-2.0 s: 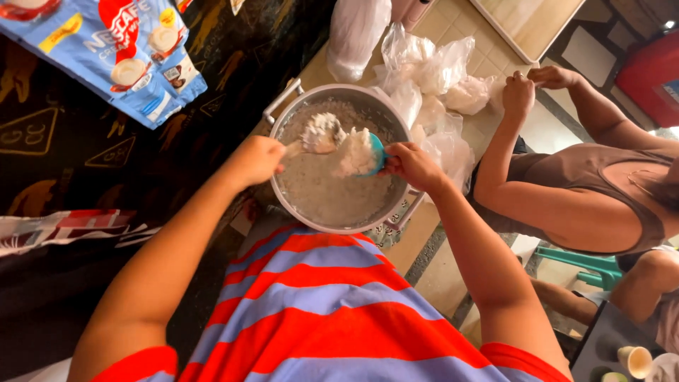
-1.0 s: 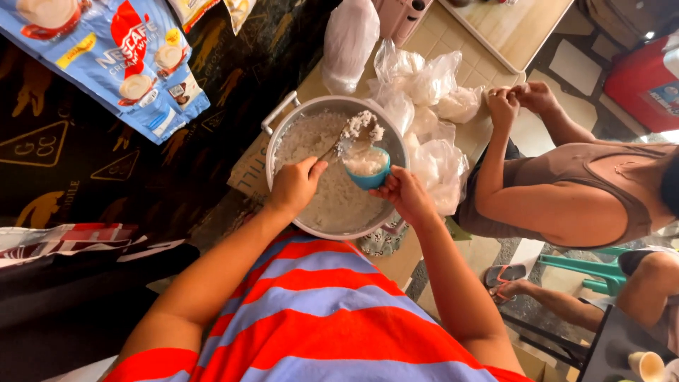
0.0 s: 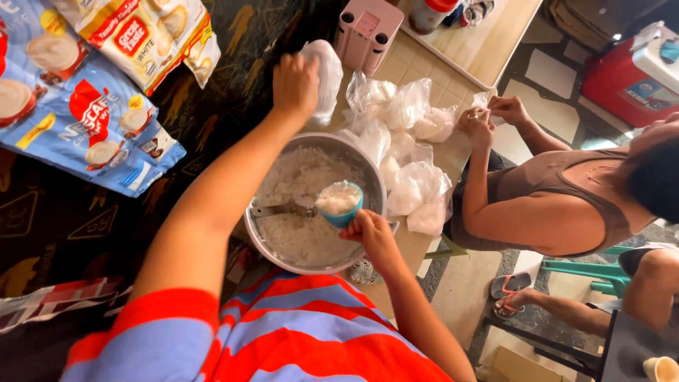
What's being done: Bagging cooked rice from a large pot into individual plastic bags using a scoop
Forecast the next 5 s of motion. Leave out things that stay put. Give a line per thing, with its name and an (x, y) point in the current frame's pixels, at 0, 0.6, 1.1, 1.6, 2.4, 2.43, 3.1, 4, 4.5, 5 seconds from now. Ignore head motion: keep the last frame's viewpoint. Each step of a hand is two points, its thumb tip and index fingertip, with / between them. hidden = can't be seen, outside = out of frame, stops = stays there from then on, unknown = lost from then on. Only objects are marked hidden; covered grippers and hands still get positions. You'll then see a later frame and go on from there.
blue plastic scoop cup: (341, 206) (340, 200) (339, 209) (335, 174) (380, 174) (371, 183) (365, 187) (342, 97) (435, 58) (334, 173)
wooden rice paddle: (289, 209) (289, 209) (289, 209) hidden hidden hidden hidden hidden (299, 206) (300, 197)
clear plastic bag: hidden hidden (340, 37) (318, 228) (333, 205) (333, 208) (347, 225) (324, 179) (403, 106) (389, 122)
left hand: (308, 71)/(315, 55) (307, 23)/(306, 12) (315, 16)/(315, 21) (290, 197)/(292, 201) (310, 210)/(314, 167) (312, 212)/(318, 168) (325, 217)/(344, 178) (297, 170)/(316, 141) (280, 207)/(284, 207) (279, 209)/(281, 212)
right hand: (359, 210)/(354, 229) (359, 202)/(358, 224) (361, 202)/(354, 223) (342, 184)/(340, 186) (409, 201)/(398, 218) (399, 207)/(393, 225) (351, 228)/(361, 226) (354, 138)/(364, 129) (430, 78)/(439, 86) (329, 190)/(335, 190)

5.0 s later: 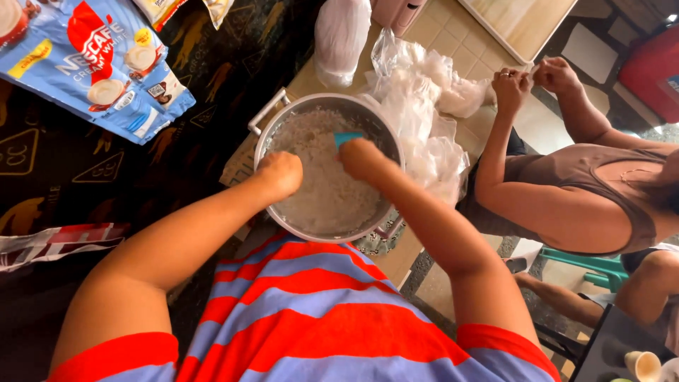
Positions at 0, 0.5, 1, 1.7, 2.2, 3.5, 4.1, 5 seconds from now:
blue plastic scoop cup: (348, 140) (333, 137) (332, 139) (361, 158) (356, 160) (360, 184) (357, 172) (368, 158)
wooden rice paddle: (312, 162) (314, 153) (317, 143) (315, 152) (340, 129) (300, 186) stops
clear plastic bag: hidden hidden hidden hidden hidden hidden (388, 53) (291, 159)
clear plastic bag: hidden hidden hidden hidden hidden hidden (334, 3) (139, 141)
left hand: (287, 172)/(289, 175) (301, 163)/(294, 163) (309, 162)/(307, 167) (276, 168)/(281, 169) (313, 152)/(317, 161) outside outside (54, 131)/(58, 130)
right hand: (340, 157)/(347, 159) (324, 142)/(328, 148) (335, 134)/(338, 143) (382, 157)/(387, 169) (381, 159)/(388, 172) (381, 188)/(383, 209) (378, 174)/(373, 187) (355, 169)/(366, 164)

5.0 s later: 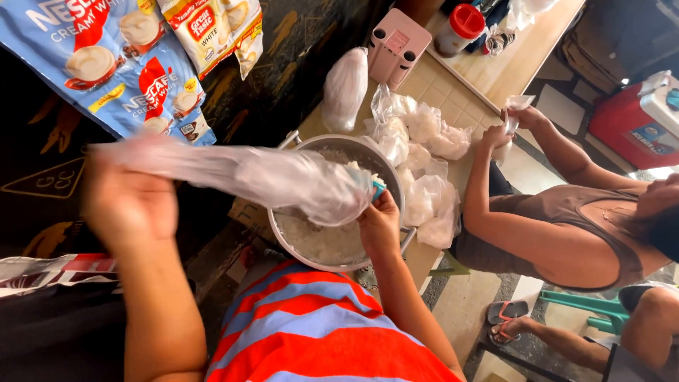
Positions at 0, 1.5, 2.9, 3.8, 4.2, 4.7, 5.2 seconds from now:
blue plastic scoop cup: (369, 186) (425, 172) (408, 111) (429, 99) (341, 175) (326, 221) (316, 219)
wooden rice paddle: (306, 214) (306, 214) hidden (311, 214) (308, 200) (302, 182) (292, 174)
clear plastic bag: (302, 183) (348, 181) (364, 179) (415, 144) hidden hidden hidden
clear plastic bag: (175, 161) (247, 231) (307, 240) (221, 180) (216, 185) (198, 206) (186, 207)
left hand: (108, 149)/(111, 149) (308, 186)/(324, 162) (351, 186)/(370, 153) (299, 210)/(295, 206) (293, 198)/(291, 198) (286, 186)/(284, 189) (277, 185)/(273, 182)
right hand: (358, 196)/(367, 191) (431, 201)/(419, 206) (373, 207)/(391, 151) (417, 110)/(426, 118) (345, 192)/(348, 192) (330, 232)/(336, 233) (321, 228)/(331, 228)

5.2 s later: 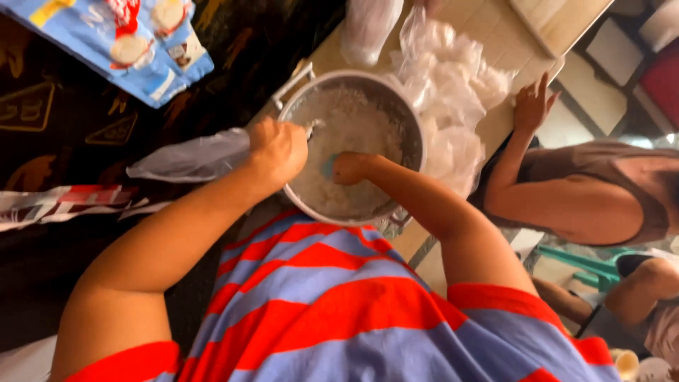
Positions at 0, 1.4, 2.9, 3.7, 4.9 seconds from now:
blue plastic scoop cup: (330, 167) (378, 151) (392, 143) (458, 124) (418, 152)
wooden rice paddle: (312, 128) (358, 130) hidden hidden (319, 149)
clear plastic bag: (191, 158) (284, 217) (334, 164) (355, 146) (411, 124)
left hand: (292, 137)/(287, 131) (323, 153)/(316, 171) (302, 88)/(285, 66) (315, 165)/(341, 117) (380, 181)/(409, 127)
right hand: (334, 177)/(345, 177) (406, 151)/(410, 163) (367, 185)/(387, 166) (426, 169)/(441, 156) (392, 190)/(398, 198)

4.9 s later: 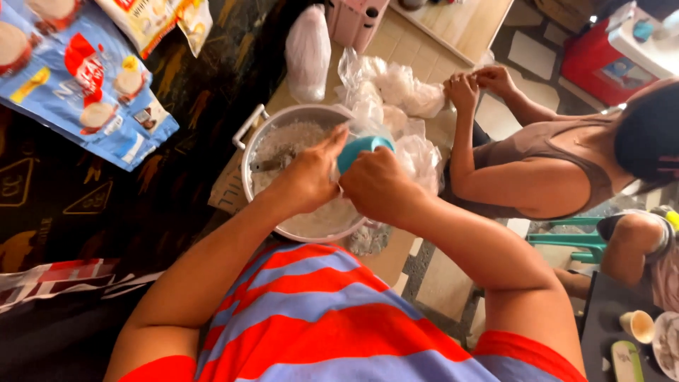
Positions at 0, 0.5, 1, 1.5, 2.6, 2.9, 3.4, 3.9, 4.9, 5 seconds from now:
blue plastic scoop cup: (364, 151) (382, 111) (338, 92) (379, 51) (338, 146) (327, 157) (317, 200) (323, 207) (330, 176) (329, 174)
wooden rice paddle: (274, 162) hidden hidden hidden (297, 163) (287, 171) (266, 191) (263, 198) (289, 187) (293, 179)
clear plastic bag: (355, 133) (330, 154) (320, 157) (327, 143) (396, 85) (396, 85) (396, 85) hidden hidden hidden
left hand: (334, 180)/(347, 129) (310, 174)/(317, 130) (295, 165)/(306, 117) (280, 159)/(315, 131) (286, 179)/(285, 184) (277, 186)/(281, 199) (250, 210)/(239, 220) (247, 215)/(238, 229) (247, 215)/(257, 219) (253, 208)/(261, 211)
right hand: (350, 189)/(357, 195) (384, 139)/(391, 141) (345, 129)/(348, 120) (377, 94)/(387, 91) (345, 173)/(346, 181) (325, 181)/(328, 178) (324, 206)/(330, 205) (322, 212)/(334, 210) (347, 167)/(355, 176) (347, 168)/(356, 177)

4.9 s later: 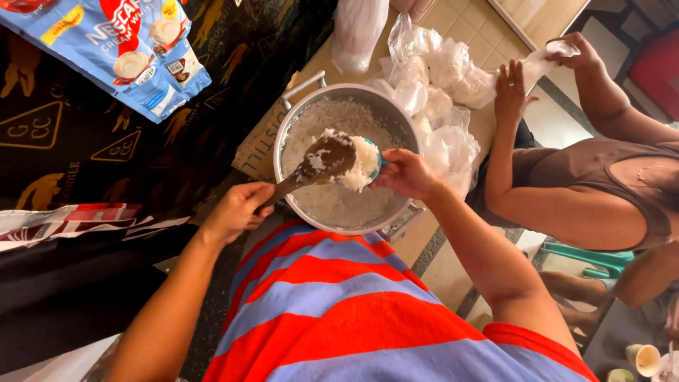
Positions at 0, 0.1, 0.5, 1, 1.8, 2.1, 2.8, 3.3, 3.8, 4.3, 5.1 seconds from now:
blue plastic scoop cup: (364, 161) (364, 159) (364, 157) (379, 161) (377, 184) (371, 180) (387, 147) (433, 170) (381, 184) (413, 168) (395, 200)
wooden rice paddle: (318, 164) (324, 157) (348, 131) (320, 143) (305, 140) stops
clear plastic bag: hidden hidden hidden hidden outside (382, 30) (317, 169) (344, 150) (374, 179) (371, 168) (418, 75)
left hand: (273, 188)/(282, 194) (280, 181)/(288, 186) (309, 158)/(313, 163) (304, 142)/(304, 137) outside (357, 9)/(341, 33) (312, 179)/(319, 169) (307, 160)/(343, 118) (331, 187)/(373, 160) (347, 181)/(389, 144) (451, 46)/(486, 7)
right hand: (384, 155)/(391, 166) (384, 156)/(392, 167) (387, 157)/(397, 170) (391, 182)/(383, 195) (384, 207)/(371, 222) (386, 195)/(370, 204) (374, 159)/(384, 167) (434, 205)/(415, 212) (344, 198)/(342, 205) (371, 176)/(366, 179) (394, 219)/(392, 232)

